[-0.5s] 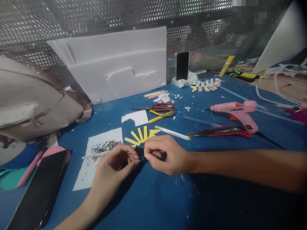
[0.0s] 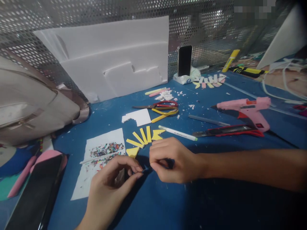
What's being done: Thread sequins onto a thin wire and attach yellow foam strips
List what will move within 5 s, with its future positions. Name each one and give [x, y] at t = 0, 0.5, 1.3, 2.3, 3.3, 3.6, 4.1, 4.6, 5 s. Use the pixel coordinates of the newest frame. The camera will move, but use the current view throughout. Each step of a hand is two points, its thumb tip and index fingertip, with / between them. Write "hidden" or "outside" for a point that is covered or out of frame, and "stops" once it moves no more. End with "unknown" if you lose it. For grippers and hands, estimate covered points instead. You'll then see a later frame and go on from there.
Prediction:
thin wire strung with sequins: [148, 169] [149, 169] [148, 175] [160, 167] [152, 177] [157, 179] [157, 184] [156, 188] [156, 188]
left hand: [138, 172]/[138, 171] [139, 172]/[139, 171] [141, 175]/[142, 178] [156, 229]/outside [128, 173]/[134, 177] [110, 153]/[114, 153] [108, 154]/[113, 157] [111, 155]/[114, 157] [111, 155]/[113, 158]
right hand: [155, 166]/[165, 171] [155, 168]/[163, 173] [153, 173]/[160, 178] [152, 171]/[155, 174] [147, 175]/[146, 180] [147, 176]/[145, 182] [147, 179]/[145, 184] [146, 182]/[140, 184] [146, 183]/[142, 184]

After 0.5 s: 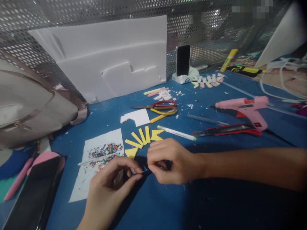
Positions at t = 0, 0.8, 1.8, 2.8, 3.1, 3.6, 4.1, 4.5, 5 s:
thin wire strung with sequins: [147, 170] [146, 175] [159, 167] [151, 177] [156, 180] [156, 185] [154, 189] stops
left hand: [138, 172]/[137, 172] [140, 176]/[140, 178] outside [127, 174]/[132, 178] [108, 154]/[113, 154] [107, 155]/[111, 158] [109, 156]/[113, 158] [109, 156]/[112, 158] [110, 155]/[111, 160]
right hand: [154, 168]/[161, 174] [152, 174]/[159, 179] [151, 172]/[154, 174] [145, 176]/[145, 181] [146, 177]/[144, 183] [146, 179]/[144, 185] [144, 183]/[139, 185] [145, 184]/[141, 185] [144, 183]/[143, 185]

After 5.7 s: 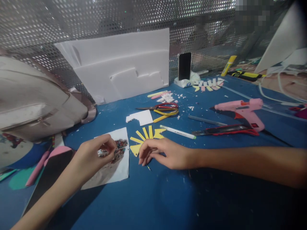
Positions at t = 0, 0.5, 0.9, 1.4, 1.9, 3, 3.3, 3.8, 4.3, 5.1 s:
left hand: [115, 150]/[112, 152] [117, 148]/[117, 148] [115, 147]/[117, 147] [136, 164]/[143, 172] [142, 171]/[152, 180] [147, 178]/[152, 192] [137, 170]/[142, 176] [135, 168]/[138, 167] [137, 169]/[139, 167] [141, 175]/[144, 170]
right hand: [152, 157]/[141, 159] [150, 154]/[142, 155] [157, 147]/[147, 148] [164, 155]/[148, 158] [165, 164]/[149, 167] [148, 166]/[144, 168] [147, 159]/[145, 162] [147, 164]/[146, 174] [148, 167]/[164, 174] [149, 172]/[162, 178]

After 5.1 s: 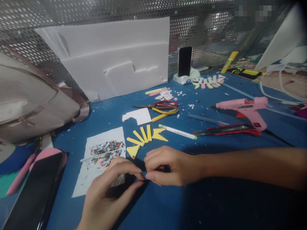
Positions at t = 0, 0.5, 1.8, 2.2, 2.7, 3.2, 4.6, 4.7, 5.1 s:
left hand: [138, 181]/[142, 177] [138, 181]/[141, 176] [138, 180]/[142, 179] [139, 180]/[142, 179] [142, 182]/[142, 182] [141, 181]/[142, 183] [142, 183]/[142, 184] stops
right hand: [148, 179]/[161, 184] [148, 181]/[160, 185] [147, 181]/[160, 186] [148, 181]/[159, 186] [148, 187]/[161, 189] [148, 184]/[159, 188] stops

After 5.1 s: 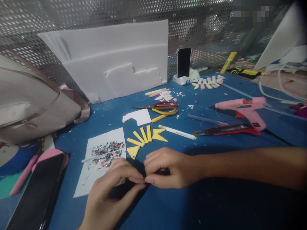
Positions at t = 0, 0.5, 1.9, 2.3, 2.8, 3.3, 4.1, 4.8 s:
thin wire strung with sequins: [146, 182] [146, 182] [145, 183] [145, 183] [145, 181] [145, 181] [157, 170] [145, 172]
left hand: [141, 183]/[141, 185] [141, 182]/[141, 184] [142, 182]/[140, 187] [144, 183]/[141, 183] [141, 181]/[142, 184] [140, 180]/[142, 185] [131, 173]/[135, 180] [133, 171]/[136, 176]
right hand: [148, 183]/[161, 186] [148, 183]/[160, 187] [145, 185]/[157, 190] [145, 185]/[157, 190] [145, 183]/[158, 188] [144, 177]/[155, 187] [147, 156]/[155, 167] [141, 175]/[141, 171]

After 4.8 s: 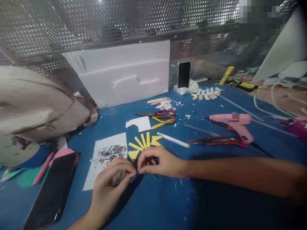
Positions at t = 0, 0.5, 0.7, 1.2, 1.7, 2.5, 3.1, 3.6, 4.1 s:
thin wire strung with sequins: [142, 174] [144, 173] [143, 173] [143, 174] [143, 174] [143, 175] [151, 170] [150, 166] [142, 175]
left hand: [133, 172]/[135, 176] [134, 174]/[134, 175] [135, 175]/[134, 174] [135, 175]/[135, 174] [137, 176]/[135, 175] [136, 175]/[138, 176] [133, 174]/[136, 174] [134, 192]/[145, 199] [130, 177]/[135, 178]
right hand: [139, 175]/[140, 173] [145, 169]/[145, 169] [146, 174]/[146, 173] [146, 175]/[147, 174] [145, 175]/[147, 174] [144, 178]/[145, 177] [141, 180]/[141, 177] [144, 174]/[144, 176] [142, 181]/[142, 181]

